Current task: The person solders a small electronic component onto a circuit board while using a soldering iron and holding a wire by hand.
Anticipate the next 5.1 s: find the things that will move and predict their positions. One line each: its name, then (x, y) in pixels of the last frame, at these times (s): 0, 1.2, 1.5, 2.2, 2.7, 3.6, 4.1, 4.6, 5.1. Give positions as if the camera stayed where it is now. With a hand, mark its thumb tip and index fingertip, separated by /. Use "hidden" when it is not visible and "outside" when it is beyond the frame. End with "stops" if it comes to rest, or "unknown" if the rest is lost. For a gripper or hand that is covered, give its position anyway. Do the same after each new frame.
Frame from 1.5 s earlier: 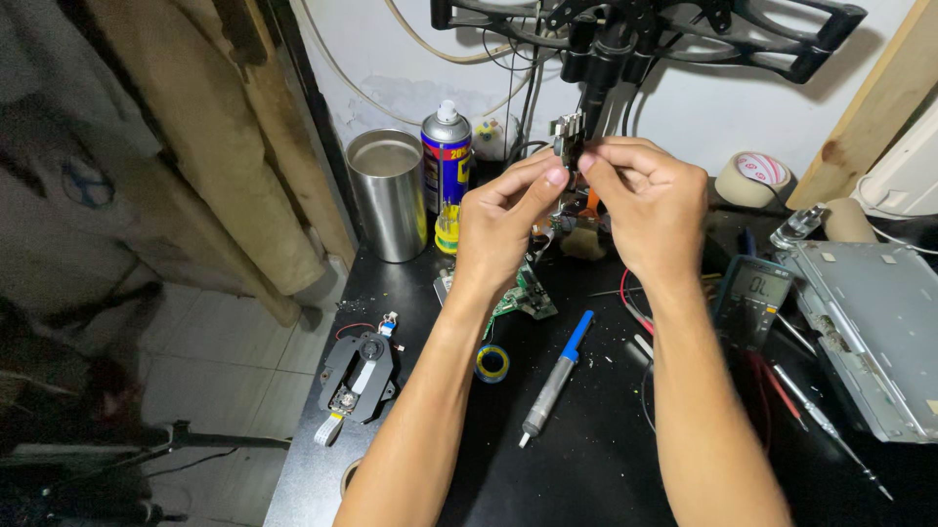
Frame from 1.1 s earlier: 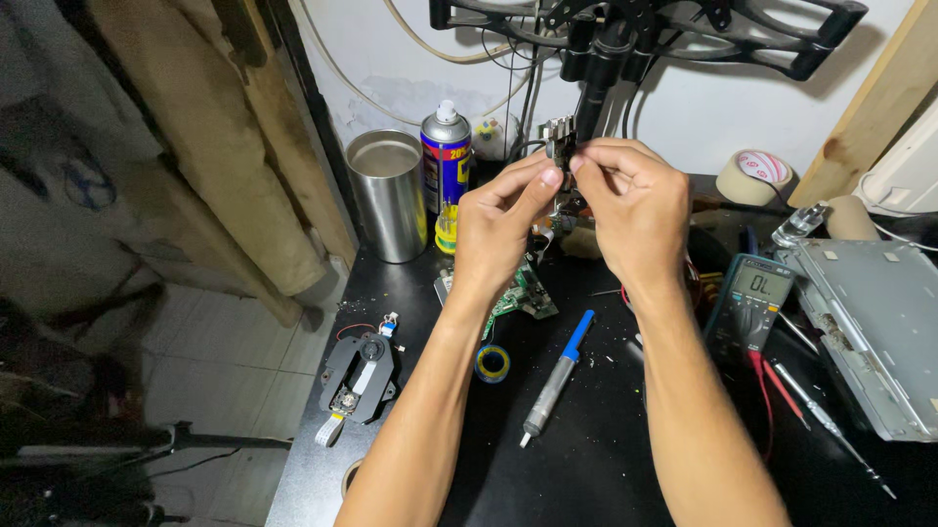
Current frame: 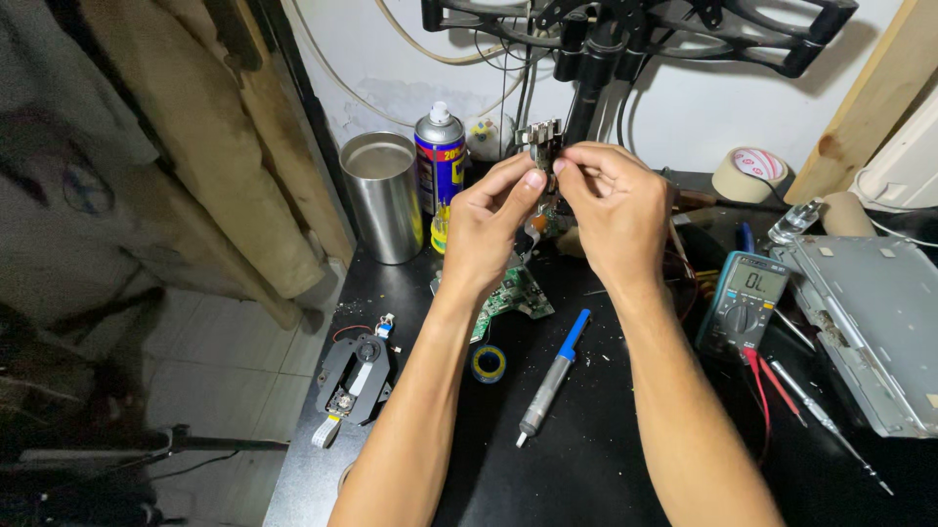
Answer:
green L-shaped circuit board with white ribbon cable: (544, 148) (599, 163) (609, 169) (583, 147) (574, 151) (579, 150) (687, 152) outside outside
small yellow electronic component: hidden hidden hidden hidden hidden (547, 176) (637, 200) hidden hidden
left hand: (537, 178)/(541, 157) (580, 197)/(566, 153) (582, 197)/(574, 155) (556, 172)/(550, 145) (538, 172)/(540, 150) (534, 171)/(538, 173) (634, 203)/(651, 181) outside outside
right hand: (561, 162)/(564, 151) (597, 168)/(591, 150) (599, 173)/(585, 154) (602, 162)/(573, 150) (598, 169)/(576, 160) (594, 159)/(565, 154) (702, 174)/(685, 163) outside outside

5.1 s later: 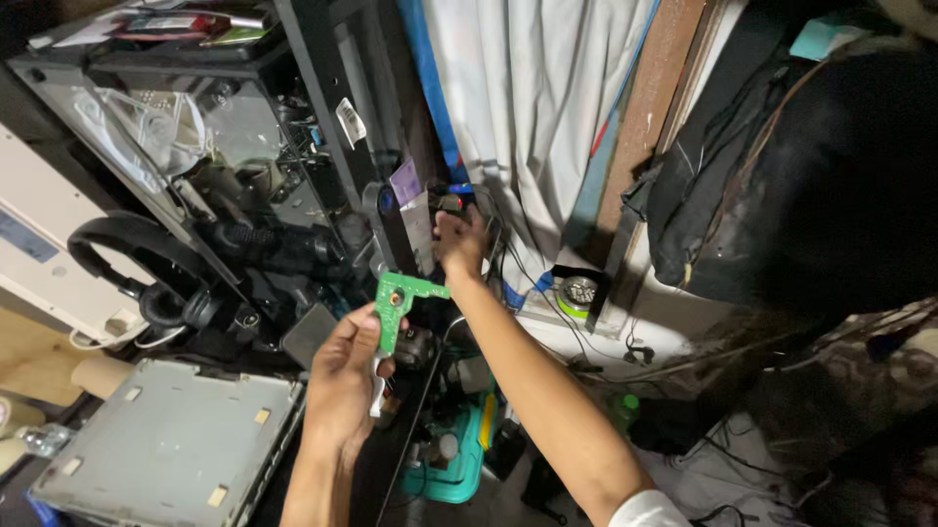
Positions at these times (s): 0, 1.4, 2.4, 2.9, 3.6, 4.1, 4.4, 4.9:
green L-shaped circuit board with white ribbon cable: (391, 305) outside outside outside outside outside outside outside
blue soldering iron: (460, 190) outside outside outside outside outside outside outside
left hand: (372, 319)/(390, 307) outside outside outside outside outside outside outside
right hand: (439, 213)/(464, 201) outside outside outside outside outside outside outside

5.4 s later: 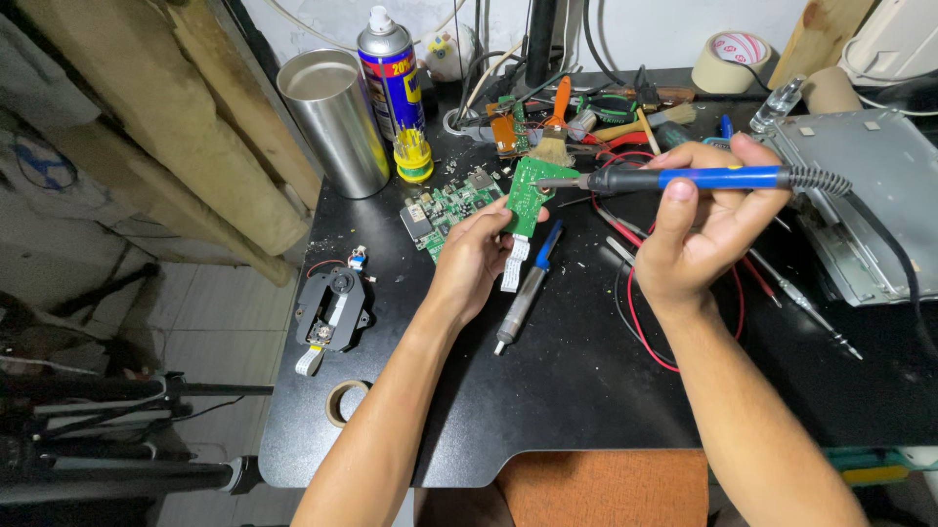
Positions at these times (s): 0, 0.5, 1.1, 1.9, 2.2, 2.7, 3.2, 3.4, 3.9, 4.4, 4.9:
green L-shaped circuit board with white ribbon cable: (531, 187) (535, 188) (536, 187) (533, 180) (518, 174) (523, 177) (527, 177) (528, 177) (518, 173) stops
blue soldering iron: (674, 179) (671, 180) (670, 178) (660, 188) (674, 188) (666, 190) (660, 189) (661, 187) (644, 195) stops
right hand: (679, 179)/(730, 150) (674, 179)/(728, 150) (673, 181)/(725, 151) (659, 190)/(718, 161) (676, 189)/(739, 162) (667, 194)/(729, 168) (661, 192)/(721, 167) (661, 192)/(721, 167) (633, 196)/(702, 176) (627, 198)/(693, 179) (633, 198)/(701, 178)

